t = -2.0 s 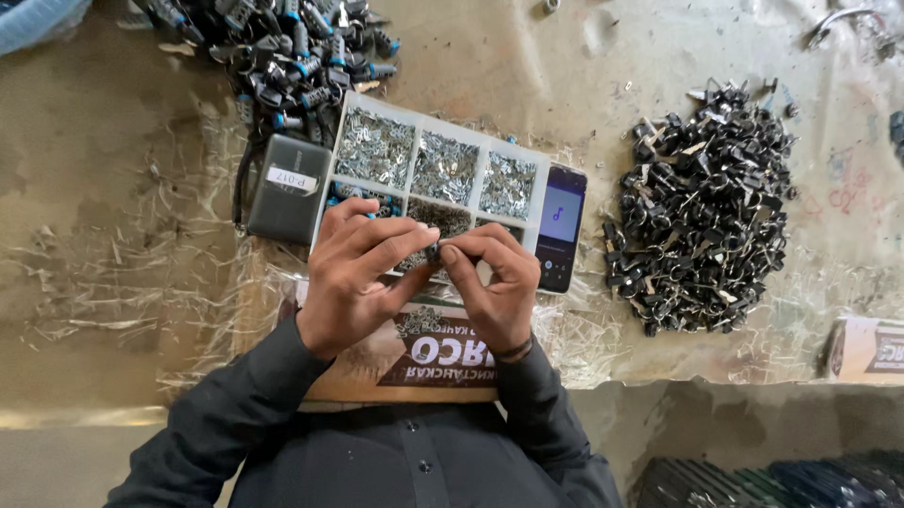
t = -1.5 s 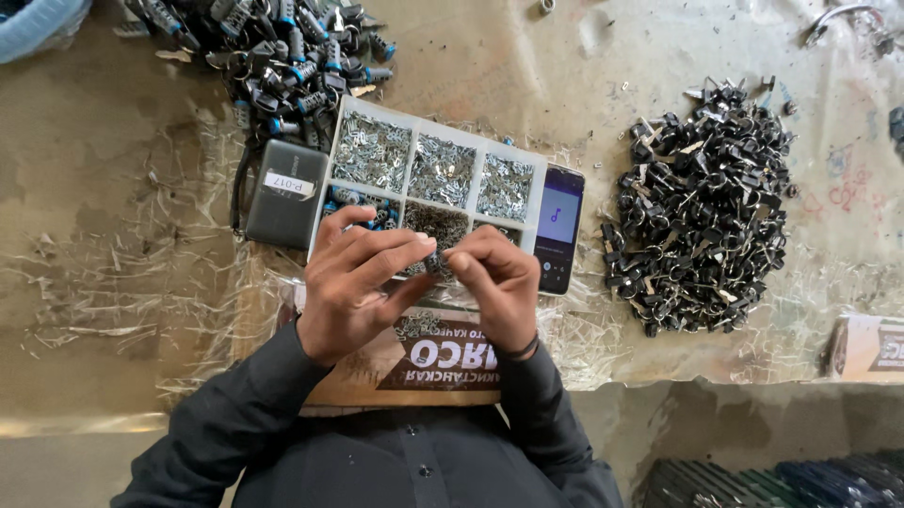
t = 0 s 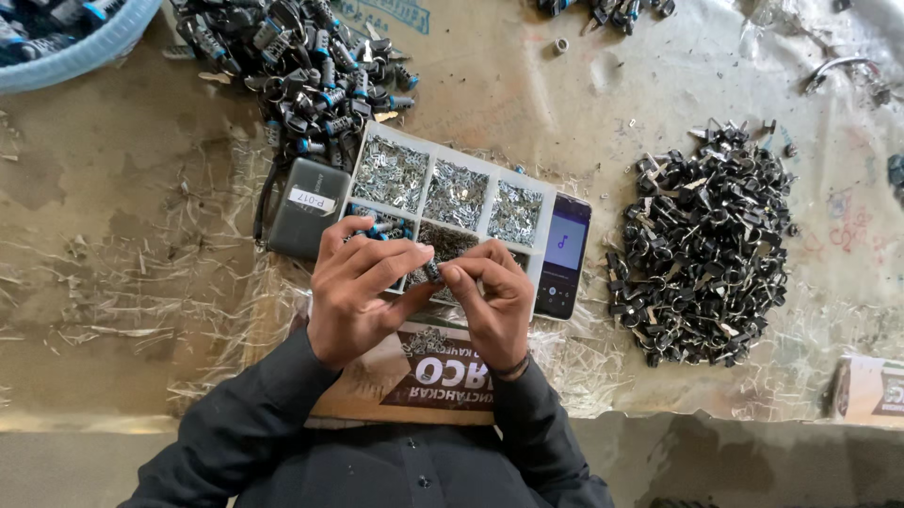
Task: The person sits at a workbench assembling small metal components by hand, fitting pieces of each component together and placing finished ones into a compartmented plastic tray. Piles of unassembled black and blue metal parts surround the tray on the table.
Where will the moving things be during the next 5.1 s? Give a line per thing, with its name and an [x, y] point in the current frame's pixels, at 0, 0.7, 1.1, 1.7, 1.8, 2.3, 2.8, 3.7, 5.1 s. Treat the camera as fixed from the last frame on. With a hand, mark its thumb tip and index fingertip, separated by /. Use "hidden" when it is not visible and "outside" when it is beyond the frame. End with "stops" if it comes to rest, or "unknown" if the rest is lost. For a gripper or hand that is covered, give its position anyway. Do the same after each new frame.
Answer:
right hand: [448, 273]/[444, 271] [449, 260]/[463, 241] [438, 257]/[445, 252] [449, 267]/[450, 260] [443, 274]/[445, 263] [446, 272]/[449, 261] [472, 251]/[482, 234] [454, 262]/[450, 263] [443, 270]/[448, 269]

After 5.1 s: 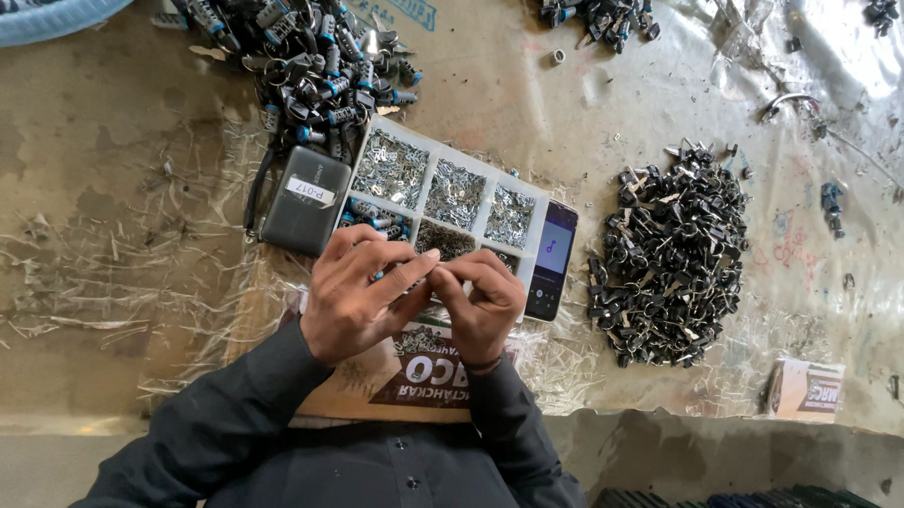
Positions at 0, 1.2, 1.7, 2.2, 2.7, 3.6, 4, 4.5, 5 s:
left hand: [423, 285]/[435, 252] [421, 284]/[434, 252] [421, 283]/[436, 251] [424, 286]/[435, 254] [435, 300]/[439, 262] [427, 274]/[424, 241] stops
right hand: [435, 269]/[440, 268] [443, 270]/[444, 270] [446, 272]/[447, 271] [433, 280]/[445, 275] [439, 296]/[456, 275] [449, 259]/[444, 257] [445, 260]/[444, 261] [442, 265]/[442, 262] [438, 266]/[446, 260]

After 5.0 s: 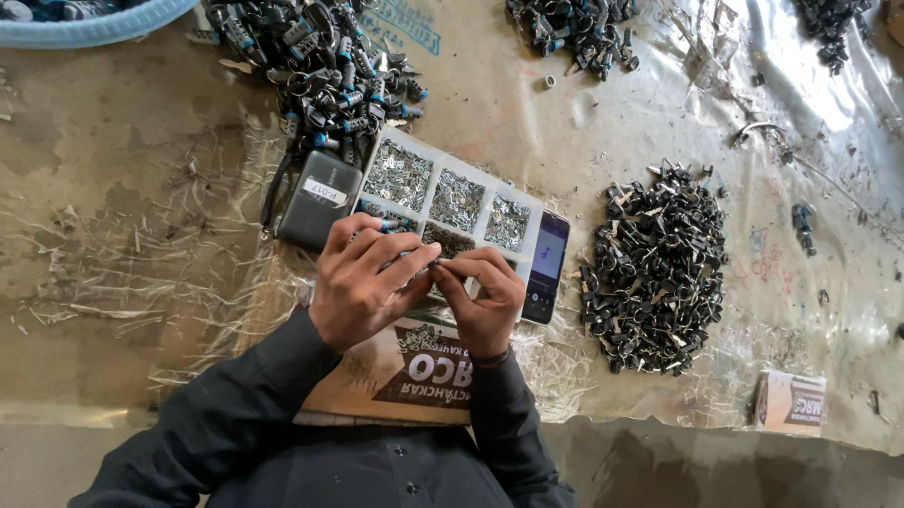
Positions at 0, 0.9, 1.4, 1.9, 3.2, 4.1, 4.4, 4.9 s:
silver lock cylinder with blue ring: [434, 264] [429, 268] [427, 270] [394, 263] [335, 438] [391, 422] [405, 444] [422, 466]
left hand: [425, 273]/[434, 245] [427, 280]/[440, 256] [421, 279]/[426, 247] [392, 279]/[389, 243] [334, 455]/[331, 417] [391, 436]/[394, 418] [402, 455]/[407, 426] [411, 489]/[425, 444]
right hand: [439, 269]/[447, 264] [440, 291]/[450, 281] [450, 263]/[448, 254] [430, 286]/[424, 251] [532, 339]/[544, 329] [410, 424]/[480, 375] [422, 418]/[431, 418] outside/[421, 497]

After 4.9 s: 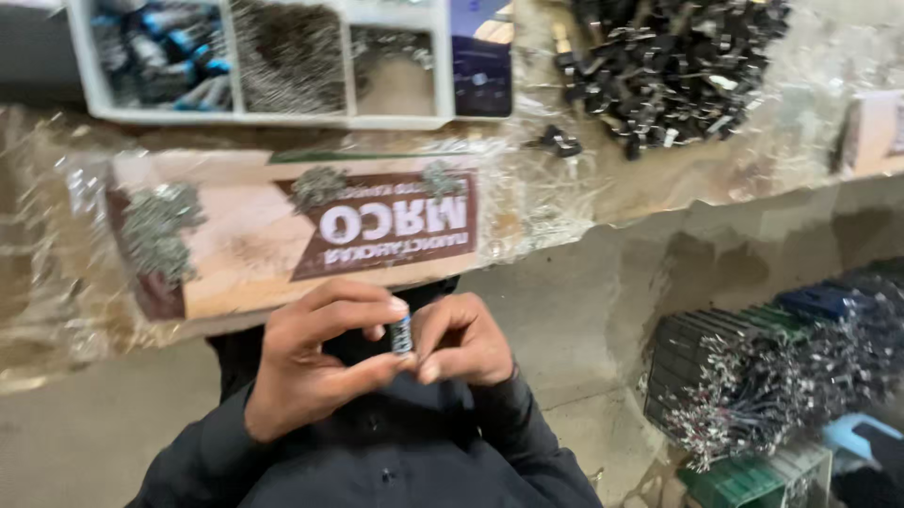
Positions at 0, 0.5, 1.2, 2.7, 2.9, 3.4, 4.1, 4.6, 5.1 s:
silver lock cylinder with blue ring: [401, 334] [398, 337] [400, 336] [400, 329] [390, 317] [389, 316] [373, 309] [397, 315] [388, 315]
left hand: [397, 360]/[395, 312] [395, 351]/[394, 314] [400, 349]/[401, 310] [397, 356]/[396, 305] [393, 345]/[385, 297] [389, 333]/[387, 291] [372, 329]/[367, 287] [396, 334]/[393, 293] [383, 330]/[385, 292]
right hand: [420, 376]/[422, 361] [414, 330]/[421, 327] [420, 323]/[422, 319] [418, 363]/[417, 345] [441, 297]/[449, 287] [415, 312]/[416, 298] [402, 282]/[427, 240] [424, 316]/[436, 312] [413, 317]/[404, 314]

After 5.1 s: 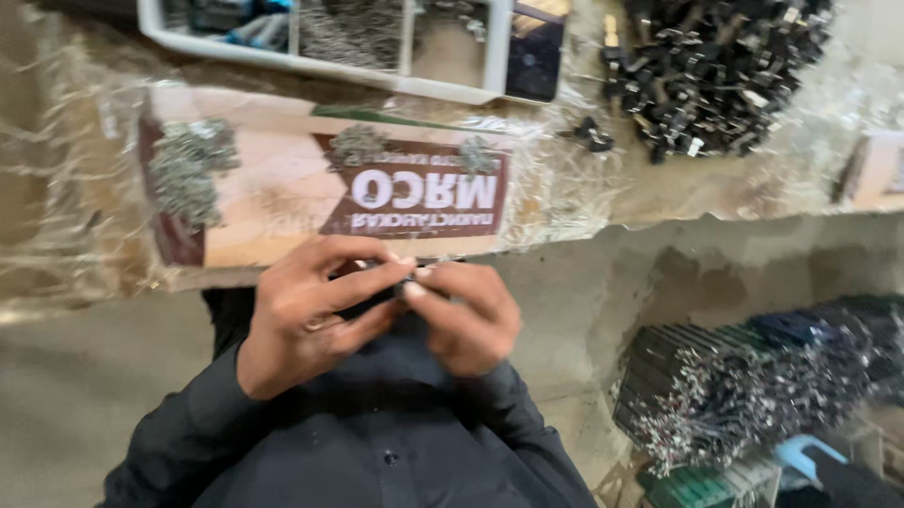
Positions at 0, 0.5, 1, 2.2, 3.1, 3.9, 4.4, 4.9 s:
silver lock cylinder with blue ring: [403, 288] [358, 268] [270, 268] [366, 278] [334, 266] [346, 280] [362, 280] [359, 275]
left hand: [394, 302]/[403, 264] [361, 293]/[341, 249] [292, 288]/[243, 249] [370, 296]/[355, 256] [345, 287]/[320, 243] [347, 300]/[330, 258] [365, 297]/[350, 255] [364, 295]/[348, 254]
right hand: [424, 294]/[419, 288] [375, 263]/[379, 235] [358, 261]/[352, 237] [395, 278]/[395, 251] [405, 271]/[407, 259] [402, 262]/[408, 249] [384, 284]/[391, 273] [389, 273]/[385, 253]

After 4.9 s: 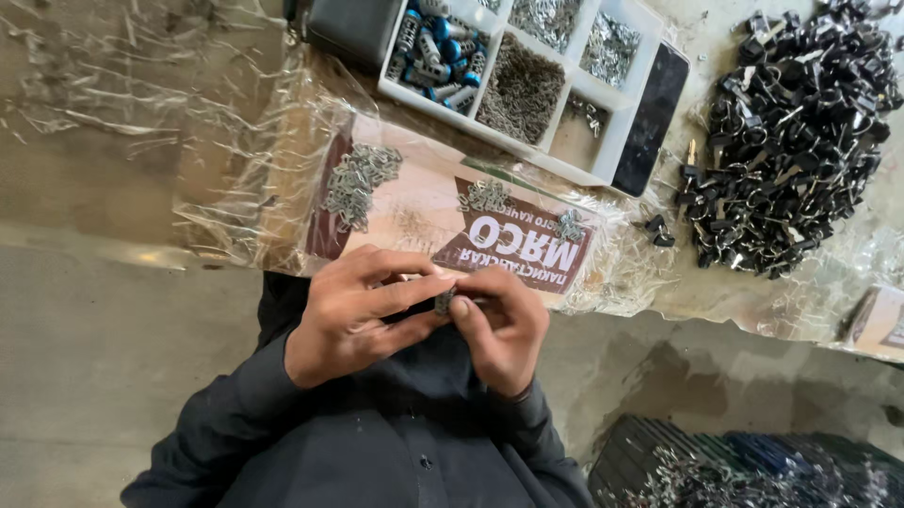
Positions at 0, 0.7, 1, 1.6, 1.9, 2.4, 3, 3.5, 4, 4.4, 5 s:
silver lock cylinder with blue ring: [444, 299] [381, 273] [365, 289] [438, 300] [448, 302] [452, 298] [466, 271] [459, 279] [447, 266] hidden hidden
pair of black-headed keys on a ring: [658, 231] [658, 231] [658, 231] [658, 231] [658, 231] [658, 231] [652, 249] [526, 287] [499, 276] hidden hidden
left hand: [437, 317]/[446, 279] [382, 291]/[373, 250] [367, 304]/[356, 263] [431, 317]/[436, 277] [444, 318]/[446, 278] [442, 316]/[457, 285] [454, 284]/[465, 258] [452, 287]/[468, 266] [443, 277]/[441, 253] [413, 240]/[400, 208] [379, 188]/[371, 154]
right hand: [456, 303]/[458, 285] [385, 274]/[417, 201] [400, 284]/[407, 242] [458, 310]/[470, 303] [455, 310]/[462, 303] [446, 304]/[455, 279] [624, 232]/[640, 224] [494, 291]/[509, 268] [479, 281]/[483, 260] [653, 105]/[670, 55] [728, 13]/[767, 3]

